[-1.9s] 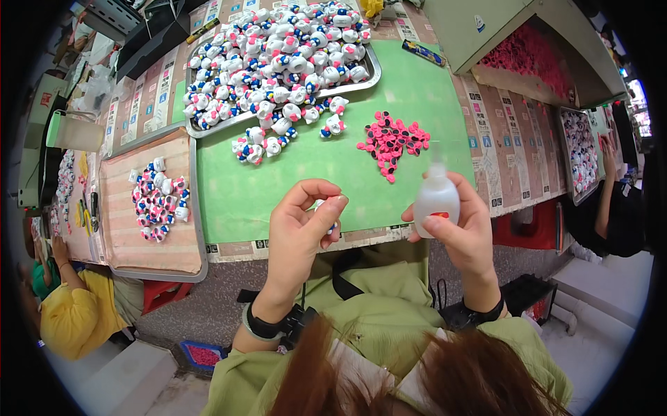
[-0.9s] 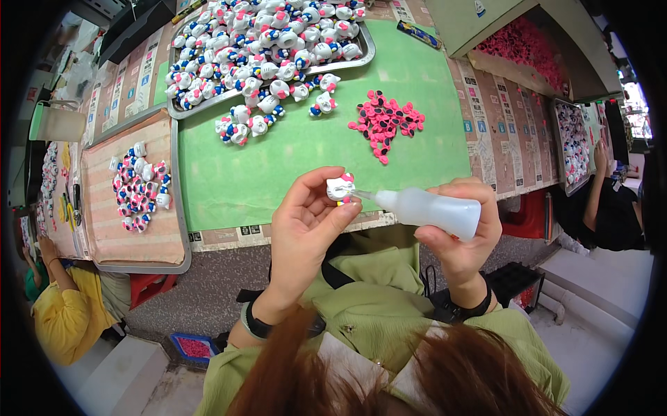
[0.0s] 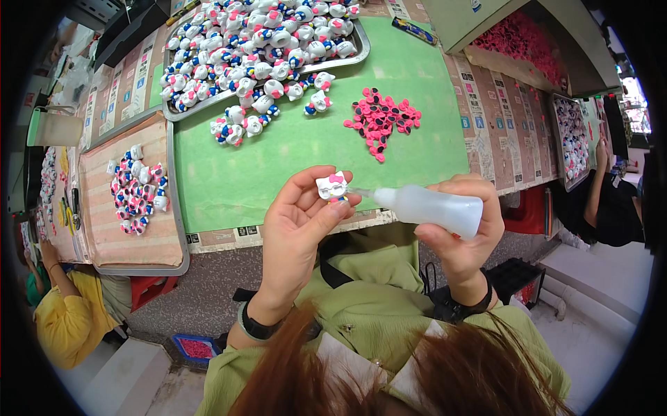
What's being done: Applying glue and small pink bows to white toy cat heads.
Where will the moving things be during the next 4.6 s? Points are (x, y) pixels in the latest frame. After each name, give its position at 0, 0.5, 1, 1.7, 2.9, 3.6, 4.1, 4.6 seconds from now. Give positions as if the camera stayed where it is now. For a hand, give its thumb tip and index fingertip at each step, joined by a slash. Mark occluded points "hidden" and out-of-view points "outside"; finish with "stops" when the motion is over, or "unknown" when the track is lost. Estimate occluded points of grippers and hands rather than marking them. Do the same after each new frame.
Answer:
translucent glue bottle: (436, 209) (474, 141) (467, 128) stops
white toy cat figure: (332, 187) (315, 182) (318, 177) (348, 187) (347, 187) (359, 208) (358, 210) (343, 204)
tiny pink toy sunglasses: hidden hidden (380, 158) (374, 150) (348, 191) (363, 214) (361, 217) (344, 210)
left hand: (341, 203)/(329, 166) (325, 196)/(314, 164) (327, 192)/(316, 162) (357, 201)/(353, 176) (350, 200)/(349, 168) (356, 222)/(356, 199) (356, 226)/(356, 201) (345, 221)/(344, 183)
right hand: (408, 232)/(445, 191) (467, 148)/(485, 138) (410, 158)/(417, 150) (380, 157)/(380, 150) (375, 207)/(365, 193) (368, 214)/(371, 201) (368, 220)/(371, 200) (361, 215)/(360, 192)

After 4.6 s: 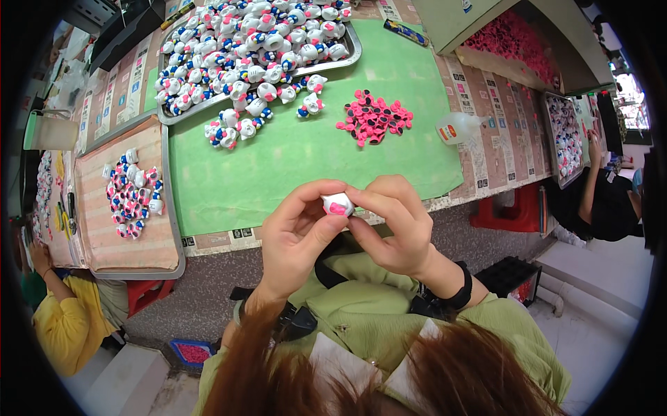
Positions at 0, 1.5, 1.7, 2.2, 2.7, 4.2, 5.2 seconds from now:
translucent glue bottle: (457, 128) (457, 128) (457, 128) (461, 127) (403, 175) (427, 200) (466, 118)
white toy cat figure: (337, 205) (341, 202) (159, 184) hidden hidden hidden hidden
white toy cat figure: (226, 137) (226, 137) (226, 137) (231, 144) (311, 171) (327, 180) (316, 176)
tiny pink toy sunglasses: (338, 210) (333, 192) hidden hidden hidden hidden hidden
left hand: (339, 221)/(337, 183) (319, 192)/(340, 189) (159, 176)/(160, 172) (240, 149)/(227, 131) (317, 182)/(312, 147) (332, 196)/(324, 163) (320, 190)/(311, 160)
right hand: (355, 215)/(353, 192) (348, 214)/(355, 191) (425, 181)/(437, 162) (446, 124)/(459, 105) (401, 191)/(395, 160) (402, 219)/(434, 184) (463, 123)/(483, 119)

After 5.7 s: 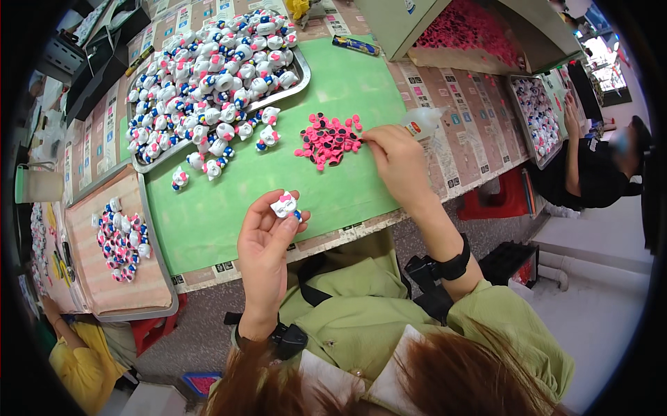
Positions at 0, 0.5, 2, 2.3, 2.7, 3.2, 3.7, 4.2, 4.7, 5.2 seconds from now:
translucent glue bottle: (422, 123) (422, 123) (422, 123) (422, 123) (422, 123) (422, 123) (422, 123) (427, 123) (368, 211) (375, 229)
white toy cat figure: (286, 206) (320, 217) (321, 238) (323, 239) (316, 231) (312, 219) (121, 233) hidden hidden hidden
white toy cat figure: (214, 168) (214, 168) (214, 168) (214, 168) (214, 168) (214, 168) (214, 168) (209, 178) (274, 214) (281, 215)
tiny pink toy sunglasses: (357, 138) (310, 192) (327, 242) (329, 242) (321, 237) (305, 216) hidden hidden hidden hidden
left hand: (292, 220)/(282, 191) (324, 232)/(321, 199) (320, 249)/(314, 228) (324, 251)/(317, 232) (312, 244)/(304, 217) (291, 222)/(311, 201) (127, 233)/(118, 226) (225, 185)/(210, 164) (283, 225)/(273, 192) (300, 227)/(284, 194)
right hand: (373, 143)/(369, 129) (330, 198)/(323, 187) (332, 243)/(332, 229) (335, 245)/(334, 232) (328, 242)/(321, 217) (319, 242)/(321, 207) (437, 161)/(466, 136) (417, 128)/(424, 111) (363, 236)/(374, 193) (359, 258)/(386, 206)

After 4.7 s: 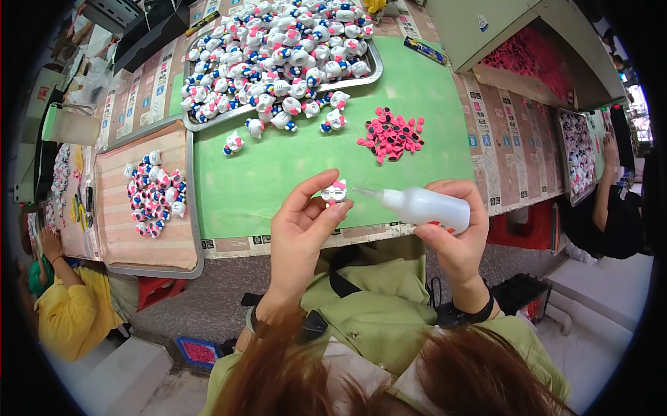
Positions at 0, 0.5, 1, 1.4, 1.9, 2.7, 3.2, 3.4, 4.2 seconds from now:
translucent glue bottle: (429, 208) (437, 226) (431, 224) (443, 222) (441, 223) (476, 136) (459, 132) stops
white toy cat figure: (335, 193) (343, 197) (347, 197) (342, 197) (341, 198) (331, 191) (355, 199) (371, 204) (363, 202)
tiny pink toy sunglasses: hidden hidden hidden hidden hidden hidden (409, 152) (375, 177) (364, 202)
left hand: (339, 207)/(333, 173) (356, 212)/(345, 177) (361, 215)/(350, 178) (350, 213)/(342, 179) (350, 214)/(341, 180) (334, 205)/(325, 175) (360, 213)/(354, 184) (376, 220)/(374, 188) (371, 218)/(367, 185)
right hand: (417, 232)/(435, 193) (412, 252)/(448, 207) (407, 249)/(441, 207) (414, 245)/(450, 205) (414, 245)/(448, 207) (459, 153)/(470, 144) (416, 159)/(416, 145) (389, 186)/(386, 175) (389, 217)/(378, 204)

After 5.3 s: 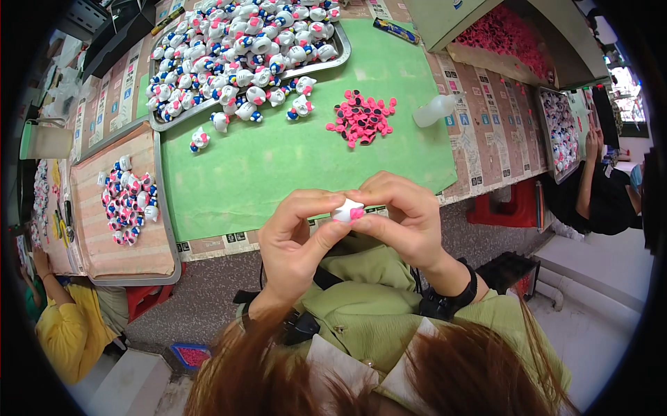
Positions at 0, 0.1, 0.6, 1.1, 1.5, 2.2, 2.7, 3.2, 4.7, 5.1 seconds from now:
translucent glue bottle: (434, 110) (434, 110) (434, 110) (434, 110) (434, 110) (434, 110) (405, 111) (381, 103) (416, 199) (419, 202)
white toy cat figure: (347, 211) (346, 212) (337, 196) (341, 195) (337, 199) (142, 183) (149, 188) stops
white toy cat figure: (199, 140) (199, 140) (199, 140) (199, 140) (199, 140) (199, 140) (228, 161) (263, 180) (317, 183) (315, 182)
tiny pink toy sunglasses: (351, 218) (350, 219) (333, 208) (331, 196) (331, 202) hidden hidden hidden hidden hidden
left hand: (343, 228)/(339, 202) (342, 228)/(338, 202) (331, 211)/(321, 181) (321, 193)/(343, 174) (322, 198)/(342, 180) (140, 170)/(128, 157) (247, 162)/(241, 147) (276, 179)/(270, 164) (330, 199)/(318, 161) (329, 199)/(316, 162)
right hand: (355, 222)/(353, 202) (354, 221)/(351, 202) (344, 215)/(340, 179) (344, 215)/(348, 181) (340, 216)/(342, 185) (458, 149)/(493, 130) (440, 122)/(447, 106) (373, 116)/(392, 93) (397, 219)/(429, 180) (399, 221)/(430, 184)

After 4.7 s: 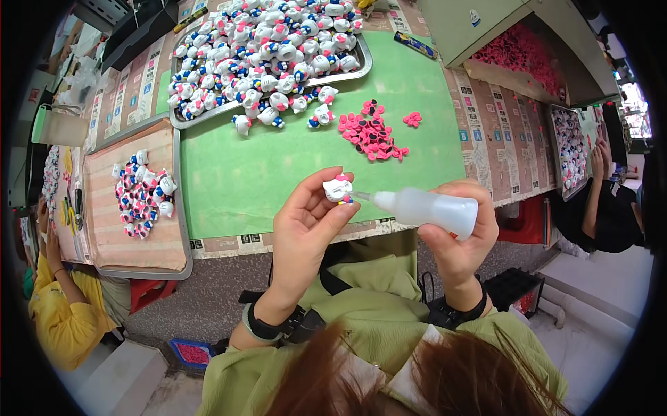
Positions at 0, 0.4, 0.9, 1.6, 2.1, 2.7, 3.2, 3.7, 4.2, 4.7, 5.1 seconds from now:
translucent glue bottle: (432, 210) (435, 213) (435, 209) (458, 106) (435, 87) stops
white toy cat figure: (338, 190) (336, 189) (339, 190) (323, 185) (323, 183) (329, 189) (355, 199) (353, 200) (362, 204) (354, 203) (356, 205)
tiny pink toy sunglasses: hidden hidden hidden hidden hidden (385, 165) (371, 183) (360, 182) (361, 179) (355, 203) (362, 208)
left hand: (348, 207)/(339, 169) (347, 206)/(336, 170) (345, 207)/(337, 169) (329, 201)/(318, 166) (326, 198)/(318, 167) (333, 203)/(326, 174) (354, 213)/(356, 184) (350, 214)/(353, 182) (363, 219)/(365, 188) (360, 217)/(358, 184) (355, 218)/(357, 187)
right hand: (412, 229)/(444, 193) (414, 231)/(445, 197) (416, 226)/(448, 192) (451, 114)/(466, 99) (421, 125)/(422, 114) (398, 171)/(397, 158) (379, 181)/(376, 176) (373, 188)/(369, 178) (376, 191)/(372, 181) (378, 214)/(369, 204) (373, 213)/(371, 198)

